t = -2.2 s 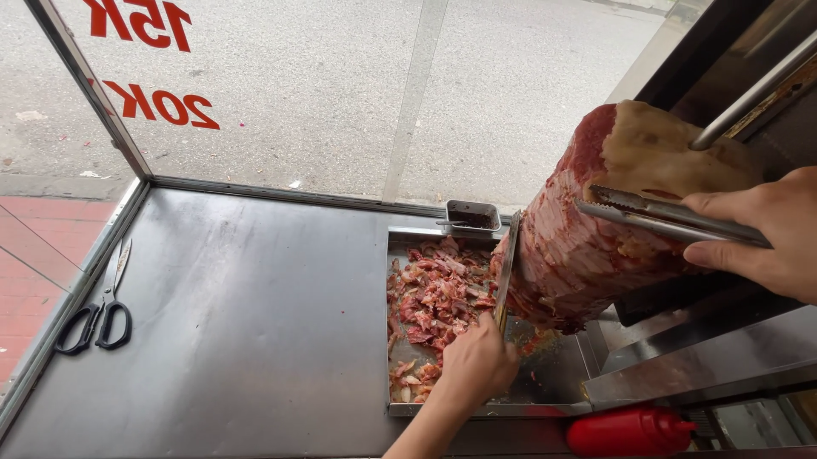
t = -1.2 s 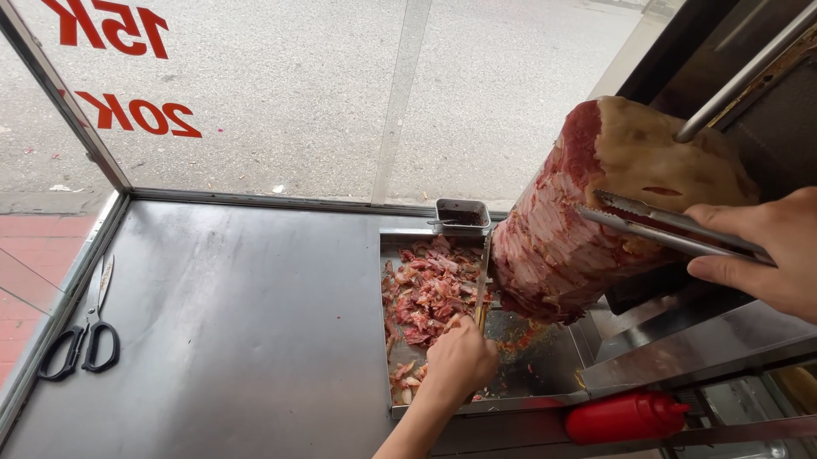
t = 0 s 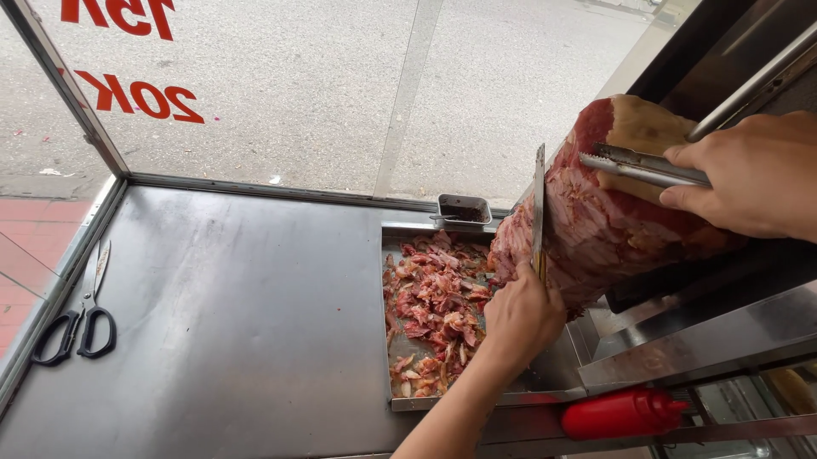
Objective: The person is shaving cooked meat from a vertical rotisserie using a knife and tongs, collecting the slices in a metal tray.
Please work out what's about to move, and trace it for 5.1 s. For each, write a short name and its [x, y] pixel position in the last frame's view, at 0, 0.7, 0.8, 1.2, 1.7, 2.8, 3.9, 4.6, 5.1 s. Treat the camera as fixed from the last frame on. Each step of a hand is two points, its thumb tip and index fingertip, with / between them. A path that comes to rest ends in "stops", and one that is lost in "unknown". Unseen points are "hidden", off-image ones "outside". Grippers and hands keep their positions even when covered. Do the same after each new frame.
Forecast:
long carving knife: [539, 219] [524, 251] [527, 228] [521, 253] [516, 254] [516, 238] [453, 331] [517, 174] [567, 184]
metal tongs: [651, 168] [653, 170] [651, 174] [661, 185] [662, 189] [667, 196] [721, 223] [645, 151] [653, 142]
meat stack on rotisserie spit: [603, 207] [603, 207] [603, 207] [603, 207] [603, 207] [603, 207] [605, 210] [584, 193] [607, 203]
left hand: [547, 288]/[529, 288] [522, 325]/[504, 319] [523, 291]/[512, 295] [519, 331]/[496, 301] [514, 327]/[500, 315] [516, 299]/[504, 302] [447, 376]/[438, 361] [499, 264]/[490, 241] [569, 276]/[536, 242]
right hand: [669, 193]/[685, 155] [674, 194]/[676, 168] [676, 200]/[677, 161] [685, 216]/[683, 176] [686, 217]/[682, 181] [686, 226]/[694, 182] [745, 294]/[743, 243] [663, 166]/[679, 140] [667, 156]/[681, 134]

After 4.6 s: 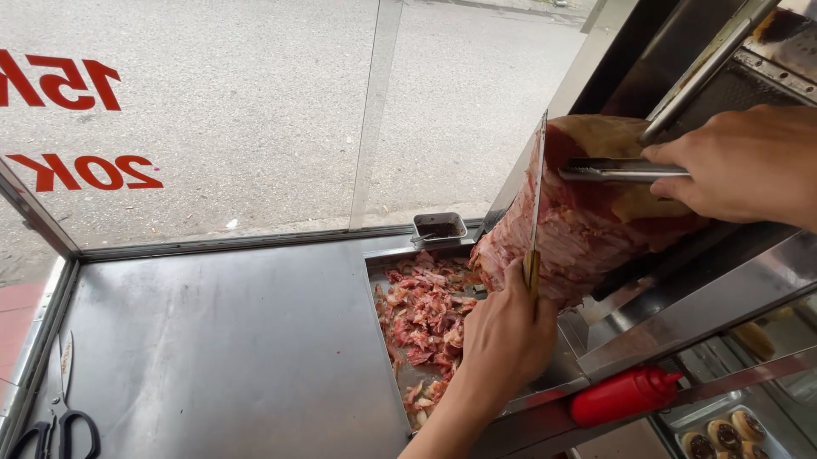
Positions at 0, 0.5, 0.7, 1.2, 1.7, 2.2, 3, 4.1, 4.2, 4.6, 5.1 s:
long carving knife: [536, 210] [582, 213] [586, 212] [581, 184] [574, 209] [572, 227] [561, 232] [553, 211] [550, 246] [544, 248] [532, 284]
metal tongs: [638, 171] [642, 161] [640, 157] [637, 156] [635, 157] [633, 156] [633, 162] [648, 173] [646, 175] [653, 177] [657, 184]
meat stack on rotisserie spit: [582, 210] [602, 217] stops
left hand: [538, 300]/[519, 276] [602, 299]/[560, 269] [608, 301]/[569, 276] [598, 271]/[577, 265] [593, 293]/[559, 273] [591, 299]/[564, 279] [580, 308]/[556, 300] [571, 289]/[552, 292] [566, 324]/[538, 304] [560, 330]/[529, 305] [550, 363]/[512, 328]
right hand: [660, 185]/[665, 158] [660, 174]/[663, 152] [654, 170]/[663, 158] [649, 169]/[645, 148] [654, 166]/[650, 157] [652, 167]/[649, 153] [653, 180]/[652, 158] [665, 193]/[665, 166] [665, 194]/[666, 167] [677, 196]/[675, 169] [680, 206]/[677, 177]

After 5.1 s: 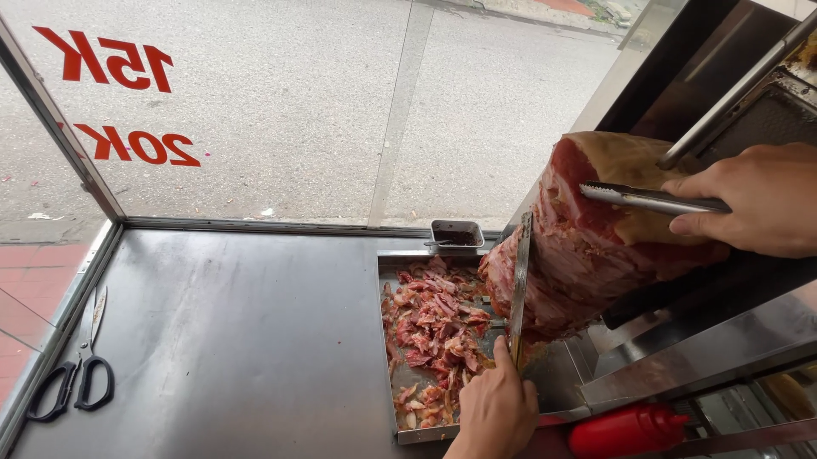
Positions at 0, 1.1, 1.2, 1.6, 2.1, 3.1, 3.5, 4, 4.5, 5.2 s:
long carving knife: [518, 293] [451, 290] [458, 274] [504, 200] [514, 177] [507, 251] [521, 235] [519, 223] [515, 236] [505, 276]
metal tongs: [660, 200] [688, 164] [691, 161] [644, 162] [629, 153] [636, 172] [663, 180] [652, 179] [651, 176] [643, 181]
left hand: [525, 377]/[493, 336] [442, 350]/[439, 335] [448, 336]/[449, 314] [495, 282]/[479, 257] [516, 255]/[502, 244] [503, 325]/[482, 294] [525, 307]/[511, 299] [523, 289]/[505, 286] [516, 301]/[488, 283] [505, 346]/[488, 336]

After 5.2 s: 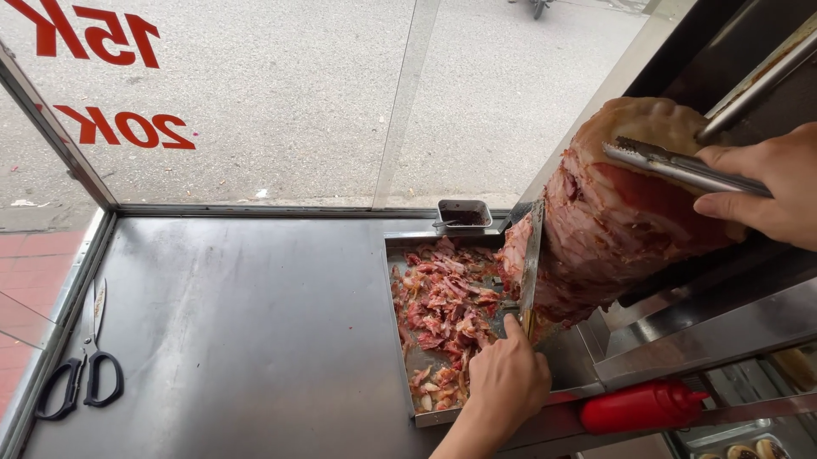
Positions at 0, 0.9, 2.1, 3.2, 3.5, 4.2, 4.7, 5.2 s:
long carving knife: [531, 270] [499, 315] [541, 243] [575, 193] [576, 181] [573, 185] [575, 182] [567, 206]
metal tongs: [687, 170] [695, 181] [699, 196] [678, 195] [677, 194] [682, 196] [683, 201] [685, 205]
left hand: [533, 344]/[514, 333] [502, 387]/[487, 380] [546, 336]/[514, 296] [582, 272]/[563, 270] [585, 268]/[562, 263] [590, 264]/[564, 273] [585, 257]/[565, 265] [574, 286]/[558, 290]
right hand: [707, 202]/[698, 180] [721, 220]/[717, 178] [731, 229]/[710, 192] [714, 223]/[704, 185] [709, 221]/[700, 185] [715, 226]/[707, 189] [712, 230]/[705, 191] [710, 237]/[708, 193]

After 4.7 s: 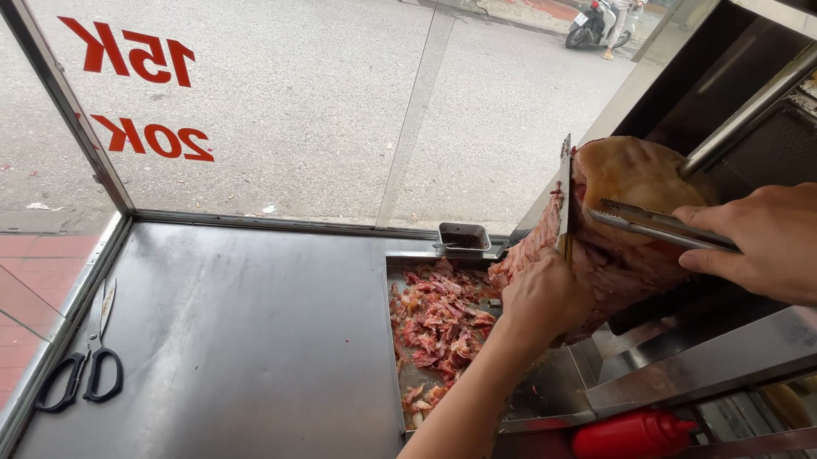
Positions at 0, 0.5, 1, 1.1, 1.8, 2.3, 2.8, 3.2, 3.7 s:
long carving knife: [564, 204] [557, 226] [488, 292] [489, 287] [540, 286] [541, 277] [535, 278] [534, 283] [489, 319]
metal tongs: [668, 227] [670, 231] [686, 241] [696, 235] [688, 226] [689, 225] [687, 227] [691, 231] [693, 251]
left hand: [572, 275]/[554, 284] [562, 304]/[548, 308] [491, 361]/[477, 346] [494, 359]/[480, 345] [555, 365]/[524, 334] [554, 346]/[530, 337] [537, 346]/[518, 340] [535, 355]/[519, 348] [487, 395]/[461, 361]
right hand: [694, 255]/[688, 218] [693, 261]/[691, 221] [720, 285]/[699, 234] [736, 286]/[706, 233] [717, 265]/[696, 229] [717, 258]/[702, 220] [708, 259]/[696, 227] [717, 266]/[705, 225] [713, 299]/[736, 225]

